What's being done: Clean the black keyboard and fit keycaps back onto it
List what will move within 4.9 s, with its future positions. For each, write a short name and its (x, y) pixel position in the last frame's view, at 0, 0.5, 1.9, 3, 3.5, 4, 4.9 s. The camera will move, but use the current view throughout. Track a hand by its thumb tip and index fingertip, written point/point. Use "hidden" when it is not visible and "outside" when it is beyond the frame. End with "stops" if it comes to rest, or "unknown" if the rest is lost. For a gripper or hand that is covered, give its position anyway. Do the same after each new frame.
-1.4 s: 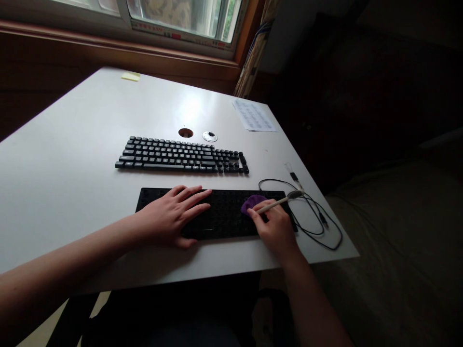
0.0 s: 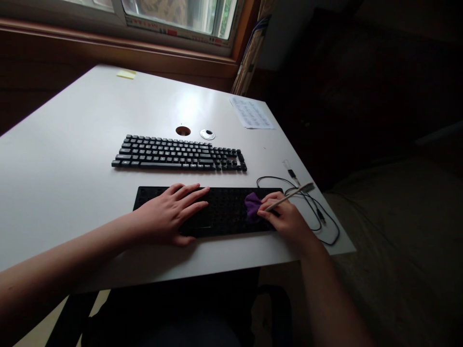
purple cleaning cloth: (252, 205) (233, 207) (269, 206) (260, 204) (272, 210) (265, 202) (258, 202)
long white brush: (289, 197) (254, 196) (306, 197) (300, 207) (327, 213) (305, 212) (294, 198)
right hand: (259, 210)/(259, 212) (231, 213)/(231, 215) (277, 207)/(276, 209) (266, 209)/(265, 215) (285, 206)/(282, 209) (269, 207)/(266, 210) (259, 205)/(257, 208)

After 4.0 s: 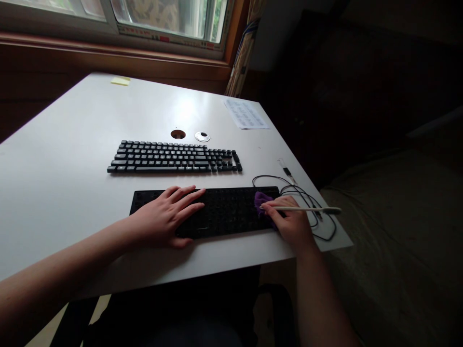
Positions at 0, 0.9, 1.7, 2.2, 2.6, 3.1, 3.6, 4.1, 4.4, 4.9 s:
purple cleaning cloth: (262, 201) (255, 201) (245, 207) (254, 206) (279, 208) (283, 216) (282, 216) (281, 214) (277, 215) (276, 215)
long white brush: (301, 209) (289, 196) (267, 187) (285, 193) (316, 203) (324, 210) (332, 206) (339, 205) (304, 198) (300, 190)
right hand: (265, 206)/(263, 209) (256, 204)/(254, 207) (244, 201)/(243, 205) (254, 202)/(252, 206) (280, 205)/(279, 209) (286, 212)/(284, 216) (288, 205)/(285, 208) (291, 199)/(288, 200) (273, 198)/(273, 202) (271, 196)/(273, 203)

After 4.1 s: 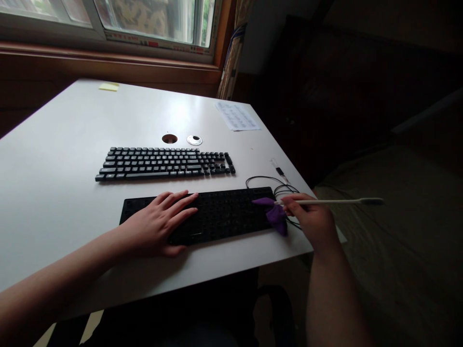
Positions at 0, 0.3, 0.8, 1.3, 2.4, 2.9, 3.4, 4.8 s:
purple cleaning cloth: (275, 214) (271, 215) (270, 216) (269, 216) (268, 219) (263, 218) (260, 215) (261, 213)
long white brush: (330, 202) (296, 197) (292, 189) (292, 190) (284, 189) (281, 190) (281, 185) (282, 184)
right hand: (284, 199)/(281, 200) (266, 199)/(267, 203) (265, 197)/(267, 203) (264, 195)/(265, 200) (258, 197)/(260, 202) (251, 195)/(251, 198) (251, 190)/(252, 195) (255, 187)/(257, 194)

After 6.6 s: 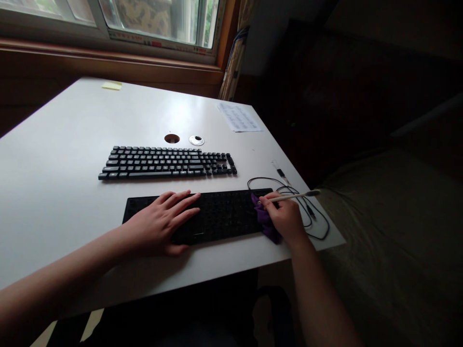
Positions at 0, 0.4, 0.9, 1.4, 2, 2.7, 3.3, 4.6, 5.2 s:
purple cleaning cloth: (264, 217) (268, 228) (279, 231) (282, 232) (283, 230) (272, 230) (274, 229) (288, 228) (289, 227)
long white brush: (291, 197) (308, 234) (327, 248) (327, 253) (300, 275) (279, 281) (309, 270) (302, 264) (302, 262)
right hand: (262, 199)/(263, 204) (272, 225)/(271, 228) (287, 231)/(284, 232) (290, 231)/(287, 229) (279, 243)/(276, 235) (260, 247)/(255, 241) (273, 239)/(272, 237) (286, 245)/(282, 237) (285, 244)/(282, 236)

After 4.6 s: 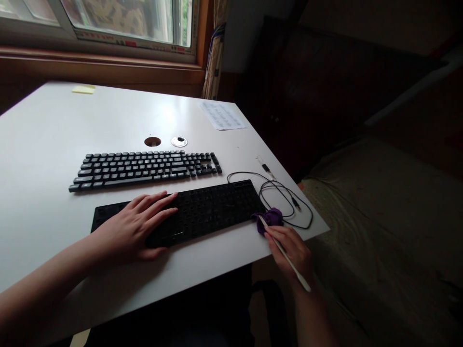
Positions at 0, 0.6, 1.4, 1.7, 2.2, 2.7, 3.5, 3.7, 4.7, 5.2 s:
purple cleaning cloth: (270, 220) (271, 219) (272, 218) (272, 217) (272, 217) (270, 215) (268, 213) (269, 213) (267, 212) (257, 197)
long white brush: (284, 254) (284, 252) (293, 242) (293, 240) (303, 244) (289, 237) (290, 231) (300, 239) (296, 236) (277, 206)
right hand: (269, 236)/(264, 229) (268, 236)/(264, 229) (274, 224)/(272, 221) (274, 223)/(271, 220) (281, 226)/(278, 225) (270, 221)/(266, 218) (272, 215)/(270, 210) (279, 220)/(276, 217) (275, 220)/(271, 217) (261, 194)/(257, 192)

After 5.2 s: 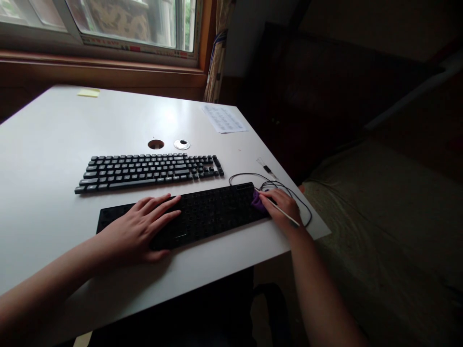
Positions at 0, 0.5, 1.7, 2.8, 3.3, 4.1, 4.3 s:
purple cleaning cloth: (259, 200) (270, 210) (268, 205) (263, 202) (265, 205) stops
long white brush: (279, 209) (302, 244) (298, 235) (279, 222) (290, 219) (285, 198) (298, 200)
right hand: (263, 197)/(259, 196) (278, 225)/(273, 221) (274, 217)/(270, 213) (262, 208)/(257, 207) (268, 208)/(265, 210) (267, 191)/(263, 197) (276, 191)/(270, 197)

